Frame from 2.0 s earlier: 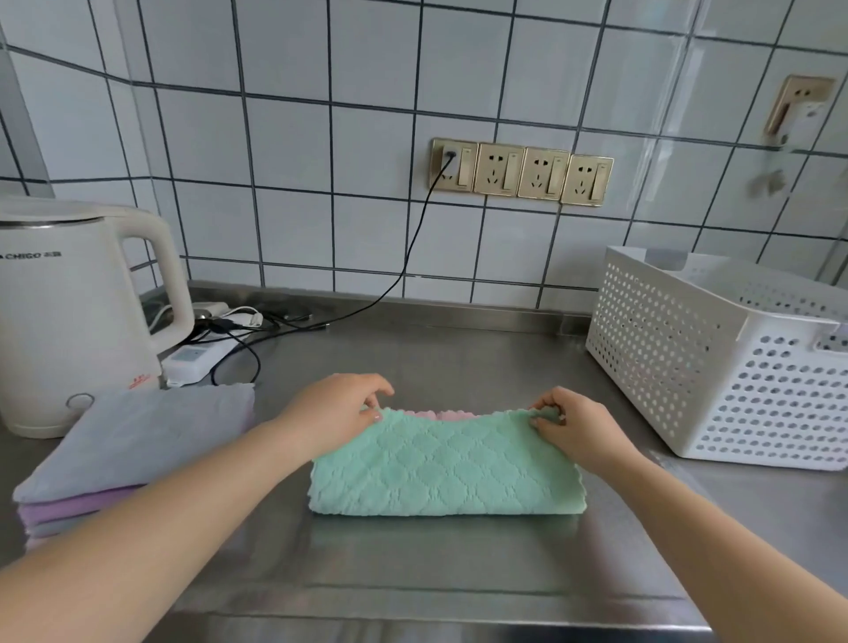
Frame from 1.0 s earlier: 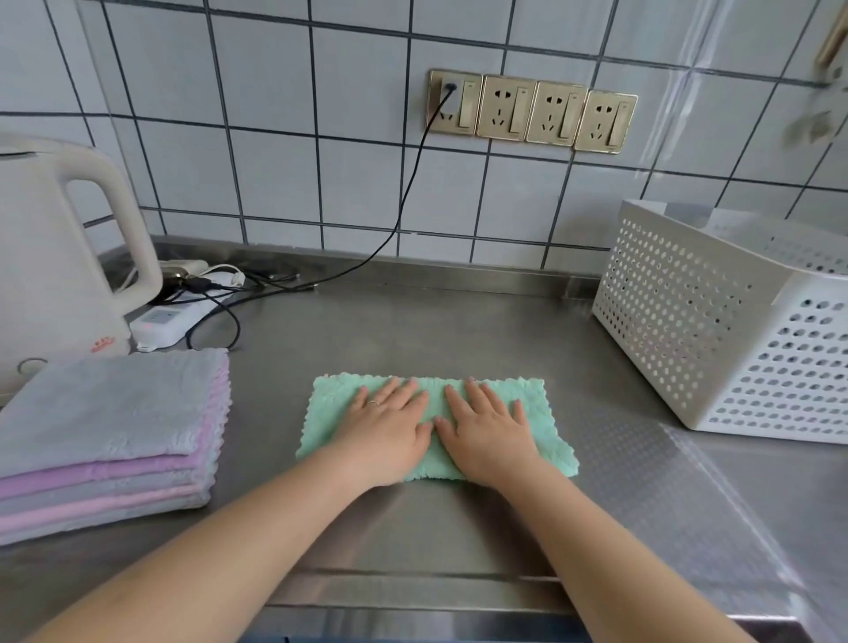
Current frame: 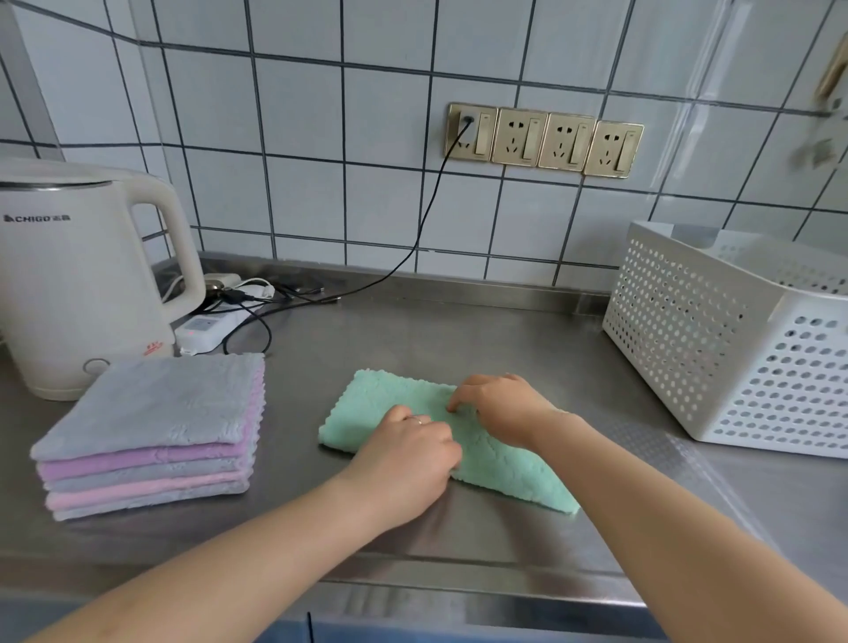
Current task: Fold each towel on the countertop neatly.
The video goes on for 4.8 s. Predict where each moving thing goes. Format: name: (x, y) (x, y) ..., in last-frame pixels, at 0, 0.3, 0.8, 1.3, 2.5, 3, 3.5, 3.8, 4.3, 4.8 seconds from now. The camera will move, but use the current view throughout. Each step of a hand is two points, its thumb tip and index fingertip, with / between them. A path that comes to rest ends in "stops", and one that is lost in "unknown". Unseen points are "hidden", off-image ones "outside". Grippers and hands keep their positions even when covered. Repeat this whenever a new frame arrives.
mint green towel: (448, 440) (463, 454) (466, 457) (463, 437) (457, 415) (457, 415) (455, 417) (451, 409) (349, 369) (194, 367)
left hand: (427, 492)/(429, 492) (384, 462)/(390, 464) (392, 464)/(410, 477) (404, 448)/(423, 451) (427, 373)/(425, 347) (443, 398)/(438, 372) (411, 405)/(407, 382) (410, 393)/(414, 364) (303, 349)/(317, 311) (116, 351)/(133, 327)
right hand: (491, 403)/(445, 401) (511, 422)/(476, 419) (539, 482)/(522, 477) (537, 458)/(518, 457) (491, 365)/(497, 332) (463, 395)/(470, 376) (489, 408)/(503, 386) (487, 402)/(501, 379) (387, 361)/(380, 350) (199, 349)/(205, 332)

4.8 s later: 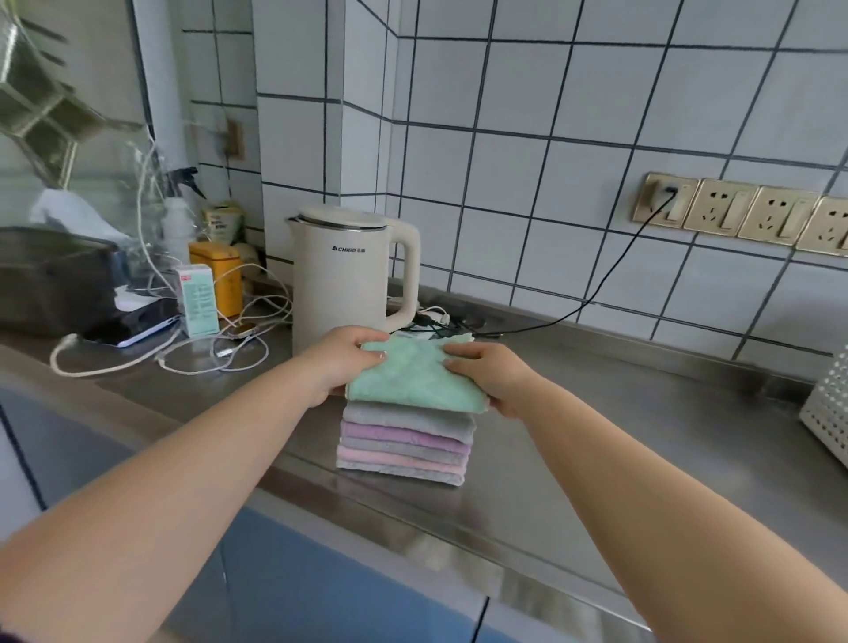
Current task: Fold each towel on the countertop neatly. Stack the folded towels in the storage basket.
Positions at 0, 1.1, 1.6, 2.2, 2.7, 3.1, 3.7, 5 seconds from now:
mint green towel: (416, 374) (407, 411) stops
white perforated storage basket: (831, 408) (831, 408) (831, 408) (831, 408) (831, 408) outside outside (681, 364)
left hand: (387, 352)/(393, 335) (403, 383)/(397, 358) (459, 313)/(464, 311) (624, 250)/(631, 254) outside outside (802, 354)/(789, 349) (543, 292)/(568, 265)
right hand: (441, 361)/(438, 348) (417, 384)/(431, 368) (472, 319)/(484, 302) (647, 261)/(649, 250) outside outside (831, 361)/outside (541, 293)/(538, 249)

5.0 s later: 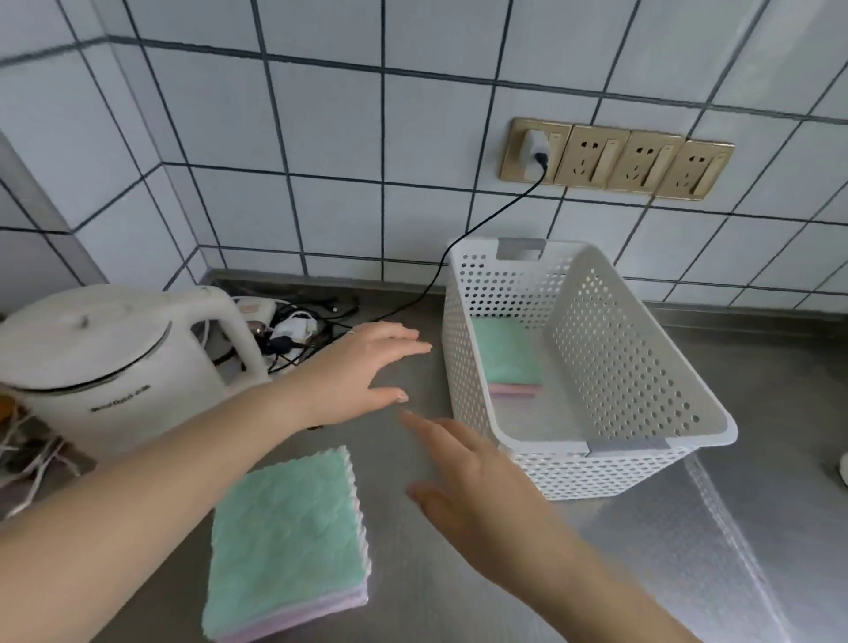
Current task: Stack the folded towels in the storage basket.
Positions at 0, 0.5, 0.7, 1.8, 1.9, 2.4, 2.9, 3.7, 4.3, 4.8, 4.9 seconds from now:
mint green towel: (285, 537) (282, 534) (281, 534) (453, 188) (524, 160) (556, 288) (525, 307) (504, 314) stops
stack of grey, purple and pink towels: (294, 603) (296, 580) (297, 582) (448, 270) (512, 245) (549, 341) (520, 353) (506, 358) stops
left hand: (410, 390)/(434, 338) (256, 533)/(213, 505) (250, 535)/(227, 536) (402, 196)/(411, 213) (469, 166)/(472, 186) (530, 273)/(516, 294) (498, 281)/(463, 294) (506, 304)/(492, 279) (506, 302)/(493, 278) (503, 316)/(493, 324) (514, 305)/(505, 307)
right hand: (403, 475)/(392, 391) (315, 523)/(338, 502) (303, 518)/(336, 505) (497, 190)/(470, 216) (559, 163)/(522, 193) (566, 290)/(562, 304) (528, 307)/(521, 323) (517, 300)/(514, 277) (529, 300)/(531, 289) (519, 306)/(502, 329) (521, 304)/(503, 329)

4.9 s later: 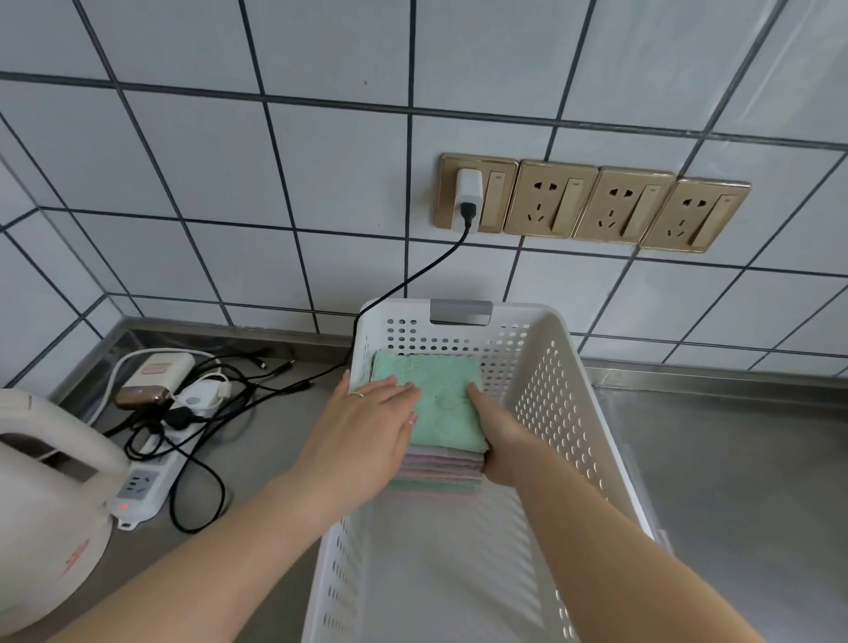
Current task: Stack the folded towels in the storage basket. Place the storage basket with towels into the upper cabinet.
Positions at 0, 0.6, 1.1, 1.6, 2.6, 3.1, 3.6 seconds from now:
mint green towel: (429, 402) (429, 402) (429, 402) (429, 402) (389, 599) hidden hidden
stack of grey, purple and pink towels: (437, 460) (437, 460) (437, 460) (437, 460) outside hidden hidden
white perforated storage basket: (474, 477) (474, 477) (474, 477) (485, 490) outside hidden hidden
left hand: (415, 413)/(422, 400) (364, 432)/(389, 380) (361, 437)/(392, 382) (366, 465)/(386, 399) outside/(294, 545) unknown
right hand: (463, 380)/(446, 405) (441, 503)/(432, 497) (429, 491)/(416, 493) (587, 440)/(569, 398) outside unknown

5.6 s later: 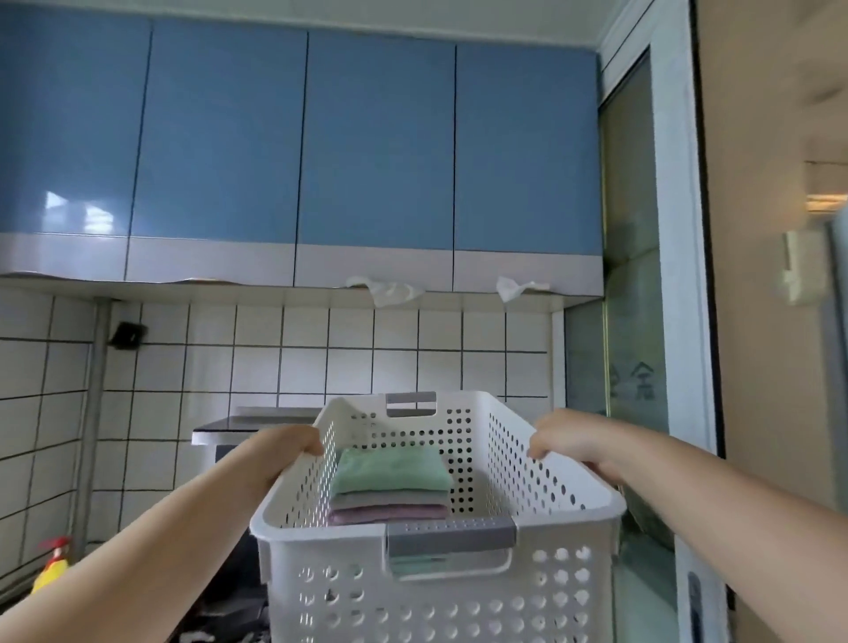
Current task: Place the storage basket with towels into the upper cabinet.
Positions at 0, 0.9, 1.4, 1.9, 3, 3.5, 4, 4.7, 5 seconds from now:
mint green towel: (391, 472) (404, 387) (408, 382) (411, 378) (424, 375) (399, 354) (374, 332) hidden hidden
stack of grey, purple and pink towels: (390, 509) hidden hidden hidden (430, 393) hidden hidden hidden hidden
white perforated storage basket: (435, 524) (453, 395) (456, 379) (459, 366) (469, 379) (445, 372) (420, 365) (417, 367) (387, 308)
blue cabinet door: (379, 162) (379, 162) (379, 162) (376, 181) (365, 152) (255, 125) (238, 130) stops
left hand: (319, 449)/(316, 448) (354, 301)/(360, 267) (362, 286)/(371, 253) (369, 294)/(381, 269) (362, 283)/(356, 267) (265, 258)/(259, 260) (261, 273)/(231, 264) (336, 300)/(318, 277) (317, 225)/(298, 217)
right hand: (538, 457)/(532, 455) (507, 371)/(511, 364) unknown

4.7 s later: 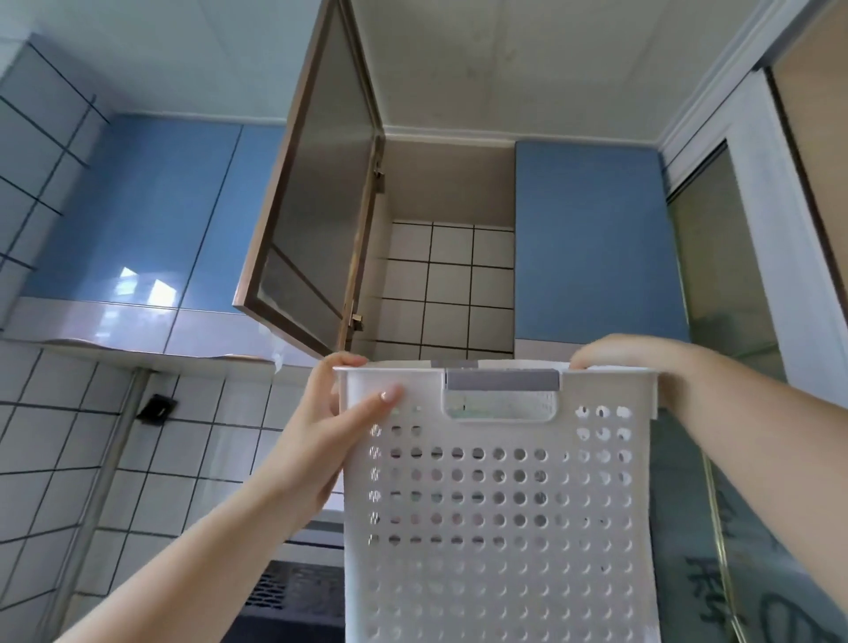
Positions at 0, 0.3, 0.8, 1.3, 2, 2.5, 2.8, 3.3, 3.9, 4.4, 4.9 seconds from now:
white perforated storage basket: (498, 497) (455, 407) (442, 295) (439, 300) (433, 295) (433, 296) (431, 295) (434, 289) (434, 305) (436, 314) (428, 323)
left hand: (403, 398)/(376, 364) (382, 299)/(357, 290) (373, 212)/(361, 212) (386, 231)/(376, 233) (387, 223)/(370, 226) (385, 267)/(382, 275) (387, 262)/(388, 271) (386, 251)/(391, 255) (392, 282)/(393, 283) (401, 320)/(391, 304) (393, 335)/(389, 315)
right hand: (581, 387)/(582, 390) (540, 281)/(532, 328) (511, 215)/(494, 244) (504, 240)/(490, 267) (482, 275)/(472, 289) (481, 268)/(489, 285) (481, 275)/(475, 290) (483, 264)/(482, 272) (479, 291)/(481, 290) (470, 331)/(494, 315) (459, 347)/(478, 328)

